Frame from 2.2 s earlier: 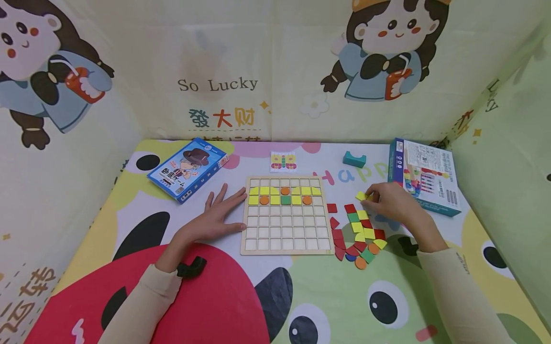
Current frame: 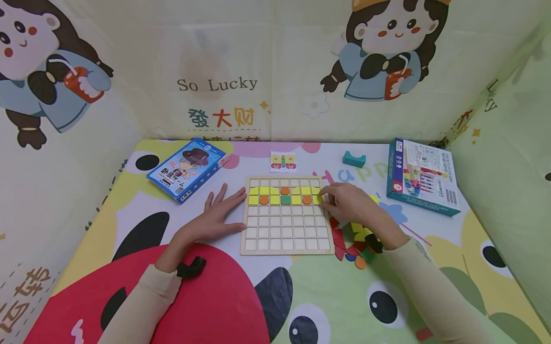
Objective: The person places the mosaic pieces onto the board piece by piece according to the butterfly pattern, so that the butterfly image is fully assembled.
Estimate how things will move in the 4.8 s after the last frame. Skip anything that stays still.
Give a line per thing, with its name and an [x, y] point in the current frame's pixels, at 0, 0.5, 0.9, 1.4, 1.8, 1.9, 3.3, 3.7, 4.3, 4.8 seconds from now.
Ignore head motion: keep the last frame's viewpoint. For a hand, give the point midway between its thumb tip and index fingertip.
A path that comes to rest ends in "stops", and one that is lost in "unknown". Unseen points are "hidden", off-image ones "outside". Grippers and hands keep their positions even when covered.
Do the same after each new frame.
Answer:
yellow quarter-circle tile: [360, 237] [360, 237] [360, 237] [360, 237] [360, 237] [360, 237] [357, 235] [357, 235] [353, 235] [348, 233]
right hand: [321, 203] [346, 198] [364, 203] [374, 205] [375, 213] [373, 217] [364, 244] [362, 244] [355, 243] [349, 240]

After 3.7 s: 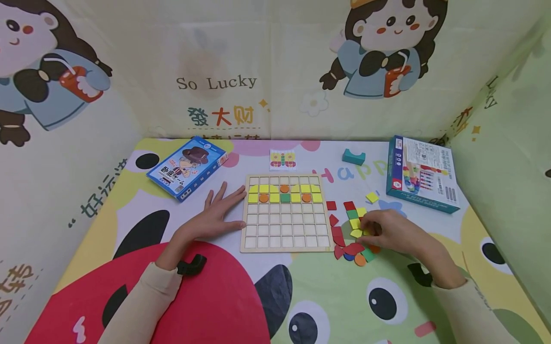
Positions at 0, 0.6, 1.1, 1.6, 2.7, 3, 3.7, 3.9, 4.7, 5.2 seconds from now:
yellow quarter-circle tile: [356, 233] [352, 233] [348, 230] [348, 230] [271, 211] [258, 208] [253, 206] stops
right hand: [362, 242] [354, 241] [349, 238] [351, 238] [272, 217] [259, 213] [253, 212] [252, 212] [262, 210] [313, 209]

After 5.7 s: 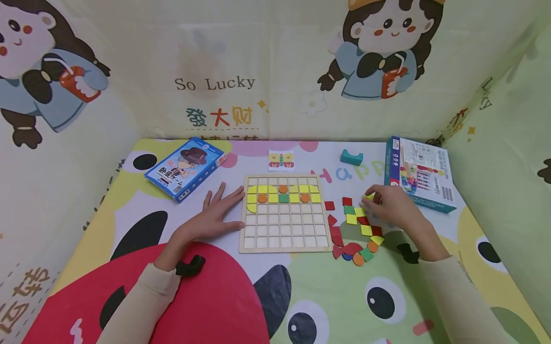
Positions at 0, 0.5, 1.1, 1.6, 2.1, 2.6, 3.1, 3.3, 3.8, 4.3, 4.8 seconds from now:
yellow square tile: [369, 197] [370, 197] [370, 197] [349, 195] [306, 200] [274, 206] [264, 205] stops
right hand: [365, 202] [373, 204] [373, 205] [352, 203] [309, 207] [277, 213] [265, 211] [265, 213] [263, 212] [286, 211] [340, 218]

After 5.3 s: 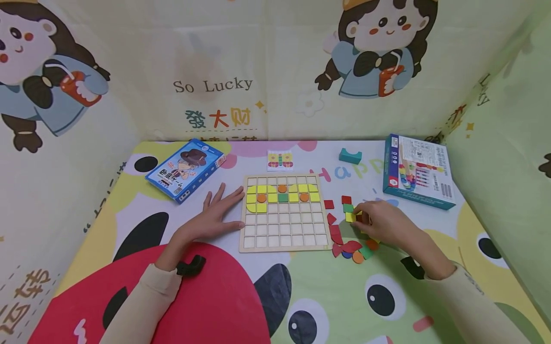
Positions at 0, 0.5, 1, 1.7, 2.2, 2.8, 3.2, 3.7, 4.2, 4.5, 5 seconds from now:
yellow square tile: [350, 217] [349, 221] [349, 221] [317, 210] [285, 207] [273, 207] stops
right hand: [354, 225] [355, 228] [354, 229] [322, 216] [290, 211] [276, 213] [275, 214] [310, 210] [351, 214] stops

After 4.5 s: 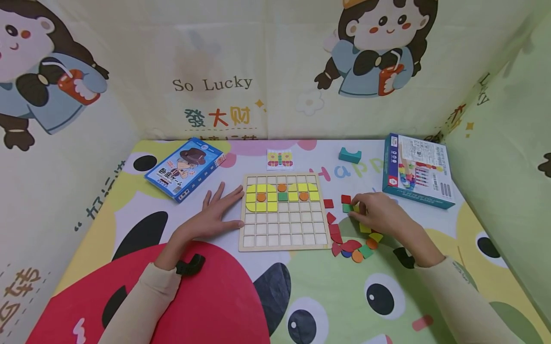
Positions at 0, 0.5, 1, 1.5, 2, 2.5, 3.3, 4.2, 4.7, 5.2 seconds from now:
green square tile: [347, 207] [345, 210] [344, 210] [309, 205] [282, 206] stops
yellow square tile: [359, 209] [359, 209] [359, 209] [359, 209] [359, 209] [359, 209] hidden [357, 209] [352, 209] [347, 211]
right hand: [352, 215] [350, 217] [349, 216] [313, 211] [287, 212] [285, 212] [325, 209] [359, 215] [354, 216] [352, 219]

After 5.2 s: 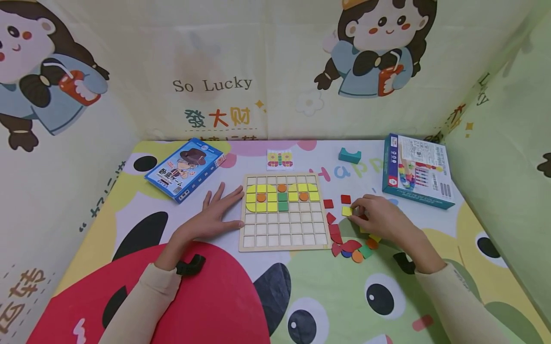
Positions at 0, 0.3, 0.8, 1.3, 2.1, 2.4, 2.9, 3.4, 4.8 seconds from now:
yellow square tile: [347, 211] [346, 211] [329, 207] [301, 204] [293, 205] stops
right hand: [352, 219] [352, 219] [334, 213] [305, 210] [297, 212] [303, 209] [338, 211] [356, 223] [360, 234]

